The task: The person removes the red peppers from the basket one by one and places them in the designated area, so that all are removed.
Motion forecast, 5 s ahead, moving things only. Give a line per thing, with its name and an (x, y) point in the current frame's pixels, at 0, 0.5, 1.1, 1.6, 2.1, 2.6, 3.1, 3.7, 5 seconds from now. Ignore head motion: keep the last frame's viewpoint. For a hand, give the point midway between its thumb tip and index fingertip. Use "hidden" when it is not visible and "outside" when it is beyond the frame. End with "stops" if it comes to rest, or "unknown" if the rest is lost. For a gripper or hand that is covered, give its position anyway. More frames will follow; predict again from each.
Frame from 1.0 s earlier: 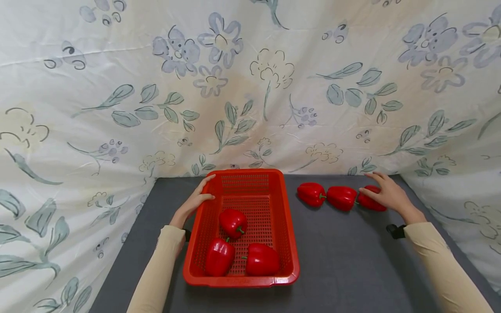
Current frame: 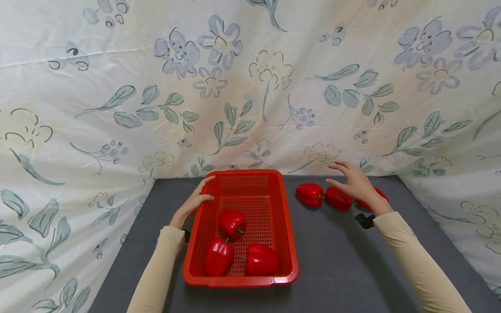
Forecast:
right hand: (330, 174) (318, 174) (301, 174) (284, 175) (267, 179) (254, 184) (242, 197) (233, 209) (231, 218)

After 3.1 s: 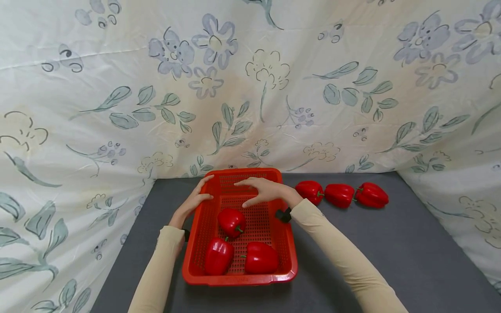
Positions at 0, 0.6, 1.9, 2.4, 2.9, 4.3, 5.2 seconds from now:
red bell pepper: (232, 223) (232, 223) (233, 220) (239, 207) (248, 201) (283, 187) (315, 186)
right hand: (240, 196) (231, 209) (230, 217) (237, 206) (248, 200) (284, 185) (320, 184)

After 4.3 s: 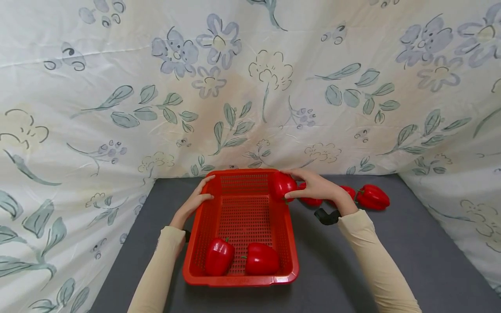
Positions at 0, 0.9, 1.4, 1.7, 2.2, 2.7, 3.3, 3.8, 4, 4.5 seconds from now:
red bell pepper: (284, 187) (315, 187) (329, 193) (337, 196) (353, 201) (363, 208) (372, 217) stops
right hand: (285, 185) (321, 184) (334, 191) (343, 194) (358, 198) (370, 206) (378, 215) stops

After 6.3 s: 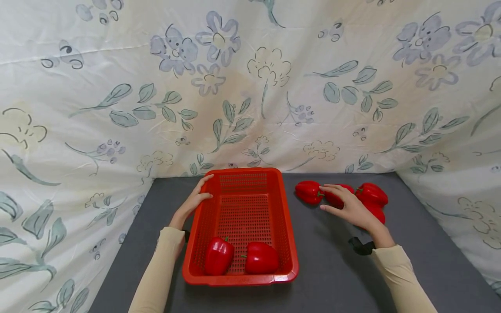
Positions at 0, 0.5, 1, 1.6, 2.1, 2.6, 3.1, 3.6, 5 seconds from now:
red bell pepper: (261, 258) (261, 258) (261, 258) (261, 258) (261, 258) (261, 258) (261, 258) (262, 257) (260, 237)
right hand: (324, 199) (311, 200) (298, 202) (278, 210) (259, 227) (250, 245) (249, 252) (251, 256) (258, 235)

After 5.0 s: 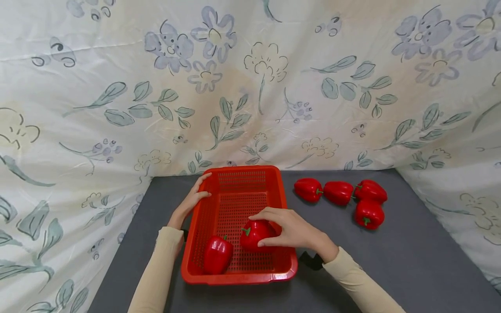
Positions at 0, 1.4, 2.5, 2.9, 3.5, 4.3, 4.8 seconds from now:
red bell pepper: (258, 236) (298, 207) (327, 205) (334, 207) (341, 211) stops
right hand: (256, 233) (302, 203) (329, 198) (336, 199) (343, 203) stops

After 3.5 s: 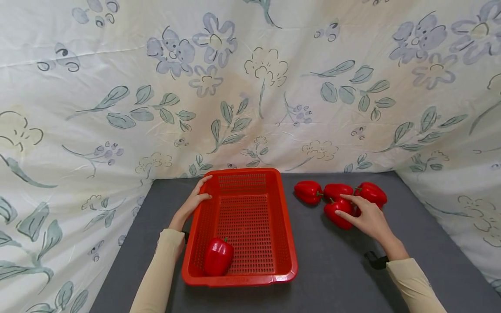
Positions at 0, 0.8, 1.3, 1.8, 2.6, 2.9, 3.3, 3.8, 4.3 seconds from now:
right hand: (343, 205) (343, 205) (343, 205) (343, 205) (314, 193) (295, 192) (270, 199) (256, 202) (239, 206)

